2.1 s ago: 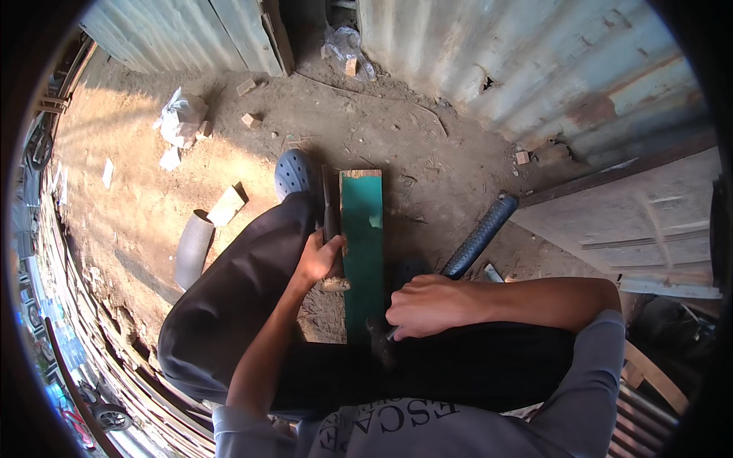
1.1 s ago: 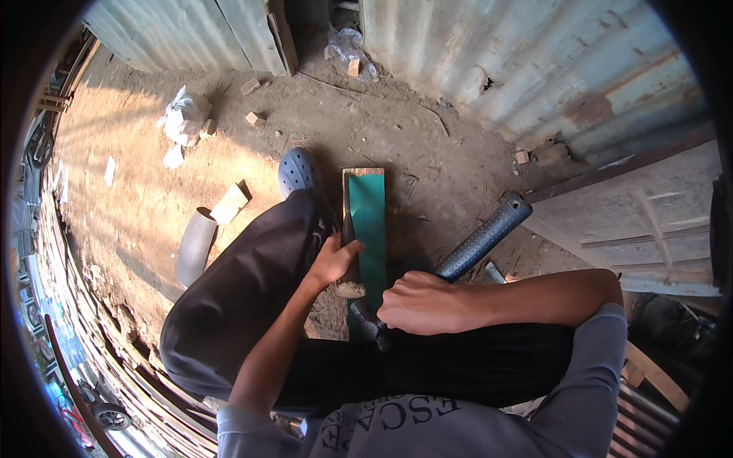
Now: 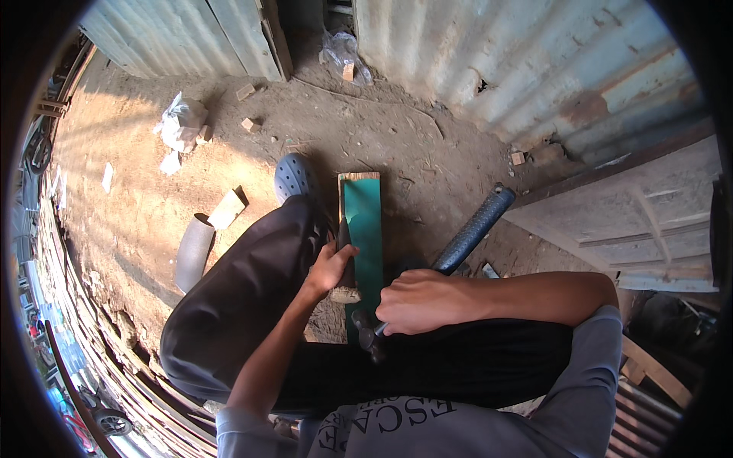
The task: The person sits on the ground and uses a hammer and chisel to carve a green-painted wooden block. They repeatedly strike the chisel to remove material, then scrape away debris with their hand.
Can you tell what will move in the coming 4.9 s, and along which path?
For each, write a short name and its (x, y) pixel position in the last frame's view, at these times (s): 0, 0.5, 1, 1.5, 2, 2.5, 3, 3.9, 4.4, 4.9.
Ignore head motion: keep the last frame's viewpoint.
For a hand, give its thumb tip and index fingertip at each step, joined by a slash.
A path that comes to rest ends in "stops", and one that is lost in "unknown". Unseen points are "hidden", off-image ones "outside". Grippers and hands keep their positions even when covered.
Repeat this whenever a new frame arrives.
ball-peen hammer with dark grip: (370, 337) (377, 360) (376, 346) (374, 339) (373, 339) (373, 338) (360, 331) (359, 328) (371, 323) (366, 288)
chisel with wooden handle: (344, 237) (343, 239) (327, 231) (340, 239) (341, 237) (342, 238) (344, 237) (344, 235) (346, 235) (351, 231)
left hand: (353, 248)/(357, 254) (354, 248)/(356, 252) (336, 239)/(340, 245) (352, 253)/(355, 254) (351, 248)/(353, 250) (351, 250)/(351, 249) (353, 247)/(355, 250) (353, 241)/(357, 247) (357, 245)/(356, 241) (361, 240)/(364, 251)
right hand: (390, 334)/(406, 315) (395, 347)/(405, 331) (399, 337)/(403, 323) (398, 333)/(412, 317) (395, 332)/(410, 316) (397, 330)/(408, 313) (384, 330)/(399, 315) (387, 324)/(402, 310) (404, 321)/(412, 302) (399, 292)/(419, 274)

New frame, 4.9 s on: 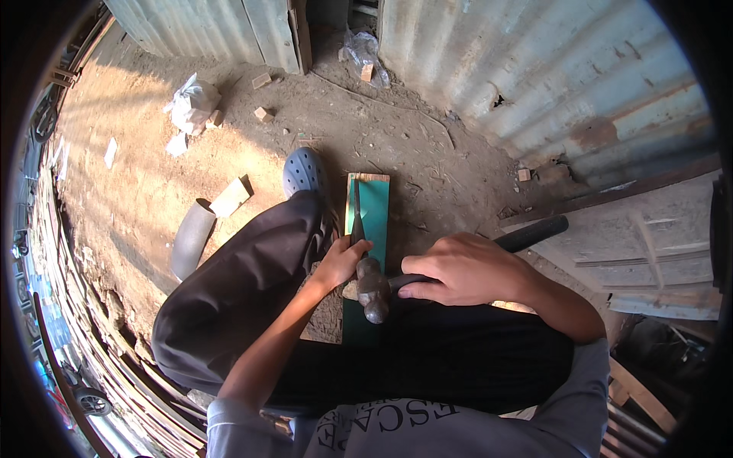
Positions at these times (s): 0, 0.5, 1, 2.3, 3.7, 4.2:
ball-peen hammer with dark grip: (374, 289) (382, 313) (384, 331) (384, 325) (374, 328) (375, 333)
right hand: (407, 295)/(427, 279) (399, 315)/(410, 303) (407, 325)/(420, 312) (413, 320)/(425, 305) (395, 333)/(406, 321) (406, 324)/(413, 320)

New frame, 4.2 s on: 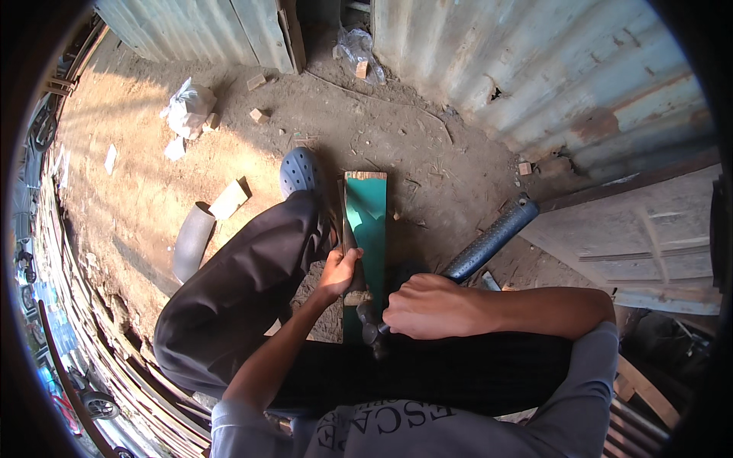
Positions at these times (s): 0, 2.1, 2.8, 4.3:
ball-peen hammer with dark grip: (373, 332) (427, 191) (442, 167) (454, 158)
chisel with wooden handle: (348, 238) (367, 236) (349, 137) (374, 103)
left hand: (356, 248)/(359, 256) (350, 226)/(370, 214) (378, 144)/(371, 145) (405, 104)/(390, 108)
right hand: (404, 323)/(411, 319) (448, 218)/(467, 219) (455, 200)/(471, 207) (460, 188)/(464, 194)

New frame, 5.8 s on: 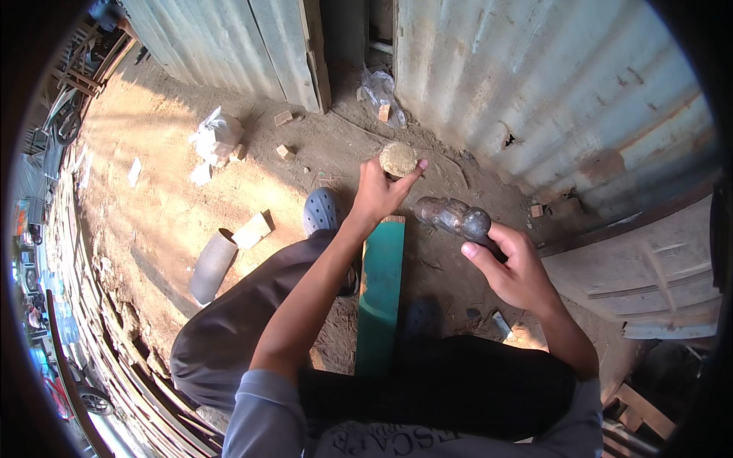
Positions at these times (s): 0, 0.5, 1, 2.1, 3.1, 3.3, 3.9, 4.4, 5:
ball-peen hammer with dark grip: (457, 218) (432, 160) (448, 151) (453, 167) (510, 144) (524, 145) (497, 185) (513, 218) (532, 254)
chisel with wooden handle: (396, 163) (406, 185) (409, 182) (425, 214) (378, 165) (410, 112) (429, 248) (414, 250) (448, 248)
left hand: (421, 167)/(410, 165) (418, 191)/(411, 190) (419, 187)/(414, 187) (432, 225)/(432, 214) (405, 174)/(397, 169) (426, 142)/(421, 126) (428, 260)/(443, 235) (435, 288)/(452, 273) (449, 263)/(460, 236)
right hand: (464, 244)/(470, 247) (451, 182)/(453, 168) (460, 177)/(467, 172) (468, 194)/(474, 197) (513, 178)/(508, 200) (521, 175)/(512, 196) (496, 203)/(486, 213) (512, 235)/(502, 242) (514, 264)/(504, 269)

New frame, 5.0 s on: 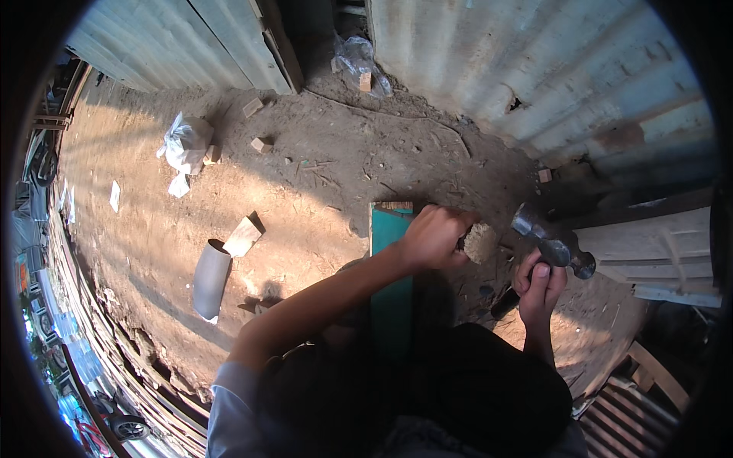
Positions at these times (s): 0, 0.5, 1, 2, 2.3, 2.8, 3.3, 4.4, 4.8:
ball-peen hammer with dark grip: (554, 248) (569, 267) (534, 260) (549, 249) (547, 250) (546, 242) (548, 243) (565, 224) (536, 223)
chisel with wooden handle: (458, 237) (468, 230) (425, 229) (430, 234) (429, 229) (427, 223) (434, 218) (434, 210) (431, 211)
left hand: (461, 253)/(471, 222) (468, 240)/(471, 214) (466, 262)/(469, 245) (479, 260)/(486, 240) (483, 254)/(492, 229) (479, 247)/(487, 225) (490, 237)/(498, 210) (487, 220)/(484, 207) (485, 223)/(482, 210)
right hand: (535, 261)/(524, 263) (545, 277)/(533, 279) (529, 276)/(515, 283) (547, 261)/(529, 264) (541, 264)/(529, 265) (544, 251)/(528, 256) (545, 254)/(531, 257) (547, 235)/(537, 245) (548, 232)/(539, 243)

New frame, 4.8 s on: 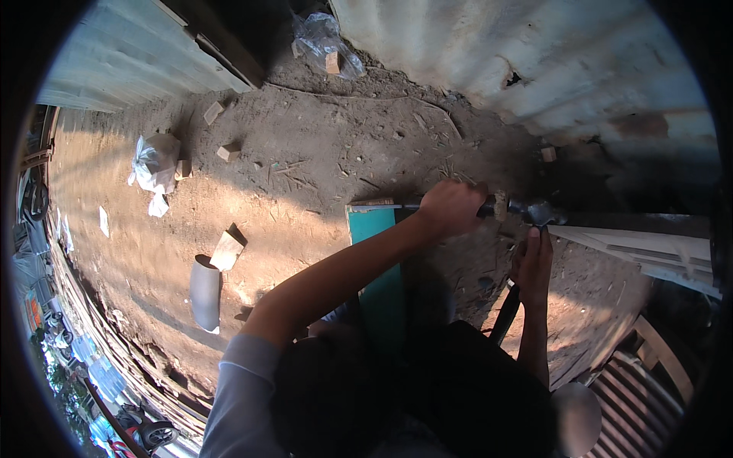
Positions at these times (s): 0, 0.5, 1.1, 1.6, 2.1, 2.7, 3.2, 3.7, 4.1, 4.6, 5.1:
ball-peen hammer with dark grip: (538, 215) (577, 222) (546, 217) (550, 221) (551, 234) (539, 233) (538, 234) (536, 235) (534, 235) stops
chisel with wooden handle: (418, 206) (419, 208) (420, 209) (411, 236) (378, 238) (399, 242) (393, 244) (395, 244) (398, 248) (396, 248) (405, 239)
left hand: (480, 217)/(476, 201) (474, 219)/(473, 204) (476, 228)/(473, 206) (460, 277)/(466, 262) (425, 292)/(429, 282) (433, 297)/(434, 284) (433, 297)/(433, 287) (437, 292)/(442, 278) (440, 298)/(449, 283) (440, 299)/(442, 287) (436, 294)/(441, 280)
right hand: (551, 226)/(542, 237) (556, 230)/(541, 240) (541, 227)/(533, 238) (549, 232)/(535, 242) (549, 243)/(535, 252) (538, 244)/(526, 254) (536, 245)/(525, 255) (534, 245)/(522, 255) (532, 246)/(520, 257) stops

